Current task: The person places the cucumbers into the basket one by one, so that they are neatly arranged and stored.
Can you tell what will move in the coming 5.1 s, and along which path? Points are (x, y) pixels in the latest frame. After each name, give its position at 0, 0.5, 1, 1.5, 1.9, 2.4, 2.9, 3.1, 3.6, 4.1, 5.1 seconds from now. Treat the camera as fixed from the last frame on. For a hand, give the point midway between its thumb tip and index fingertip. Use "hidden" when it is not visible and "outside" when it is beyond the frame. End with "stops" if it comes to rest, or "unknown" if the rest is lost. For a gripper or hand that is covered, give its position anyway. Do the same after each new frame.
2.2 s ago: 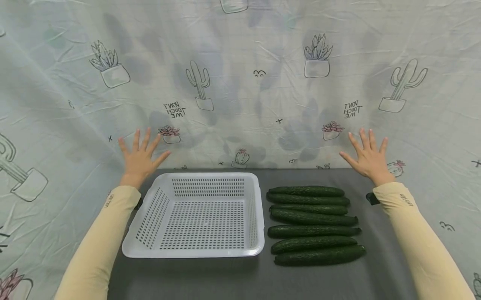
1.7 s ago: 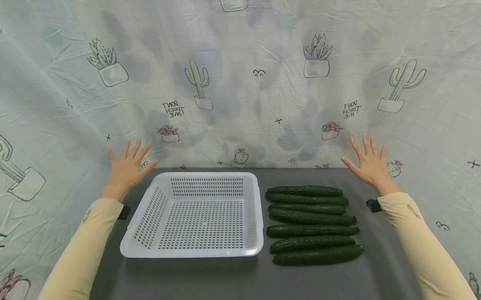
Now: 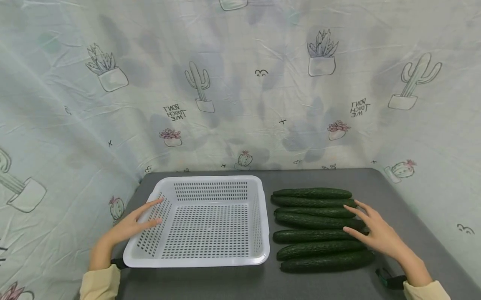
dark green cucumber: (328, 263) (328, 263) (328, 263) (327, 263) (327, 264) (329, 254) (333, 225) (330, 217) (301, 205) (274, 199) (232, 192)
right hand: (344, 219) (343, 242) (338, 265) (331, 269) (331, 268) (331, 260) (338, 230) (332, 220) (301, 210) (271, 203) (229, 194)

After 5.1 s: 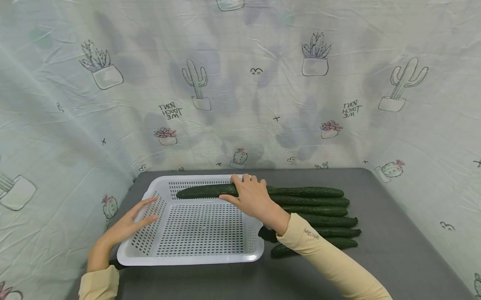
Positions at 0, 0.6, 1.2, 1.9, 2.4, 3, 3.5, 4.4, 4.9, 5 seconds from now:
dark green cucumber: (226, 191) (208, 190) (205, 193) (209, 196) (210, 199) (209, 205) stops
right hand: (223, 192) (205, 191) (200, 191) (204, 194) (205, 199) (208, 201) (210, 195) (222, 185) (231, 188) (233, 189)

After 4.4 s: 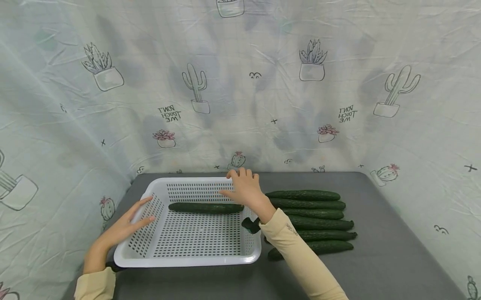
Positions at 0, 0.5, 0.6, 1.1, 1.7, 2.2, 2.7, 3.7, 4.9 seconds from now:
dark green cucumber: (312, 247) (312, 247) (312, 247) (312, 247) (312, 247) (312, 247) (312, 247) (311, 249) (318, 215)
right hand: (221, 186) (229, 189) (231, 190) (246, 196) (264, 209) (277, 225) (290, 245) (305, 253) (307, 217)

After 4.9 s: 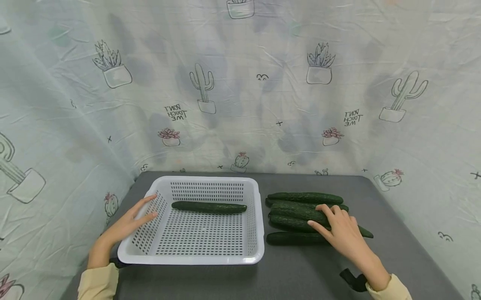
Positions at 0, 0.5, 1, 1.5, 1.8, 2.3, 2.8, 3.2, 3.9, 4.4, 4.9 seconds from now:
dark green cucumber: (322, 217) (301, 204) (282, 196) (264, 193) (253, 193) (229, 191) (214, 192) (206, 198) (209, 206) (210, 211) (211, 214)
right hand: (311, 219) (290, 207) (271, 198) (254, 194) (242, 194) (219, 191) (204, 193) (195, 198) (197, 205) (198, 207) (200, 210)

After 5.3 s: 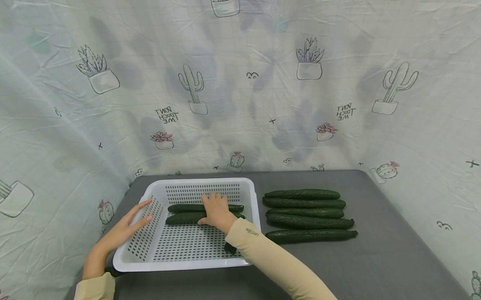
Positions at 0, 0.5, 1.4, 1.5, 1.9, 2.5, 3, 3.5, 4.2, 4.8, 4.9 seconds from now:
right hand: (198, 213) (199, 209) (202, 200) (204, 199) (218, 197) (234, 199) (253, 204) (269, 211) (287, 229) (299, 240) (300, 241)

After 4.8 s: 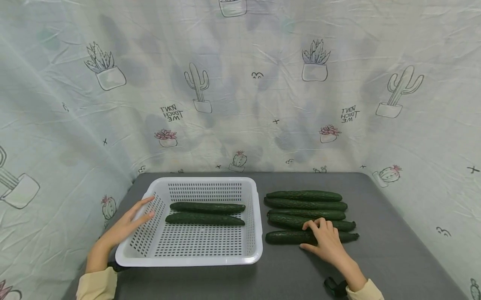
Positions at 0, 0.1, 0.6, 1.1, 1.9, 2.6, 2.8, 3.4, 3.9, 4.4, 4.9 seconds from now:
long dark green cucumber: (312, 238) (312, 238) (311, 236) (311, 236) (312, 236) (317, 217) (318, 208) (311, 195) (292, 186) (270, 185) (248, 187)
right hand: (300, 240) (301, 241) (302, 239) (302, 238) (301, 238) (305, 217) (307, 210) (297, 195) (276, 188) (254, 187) (231, 188)

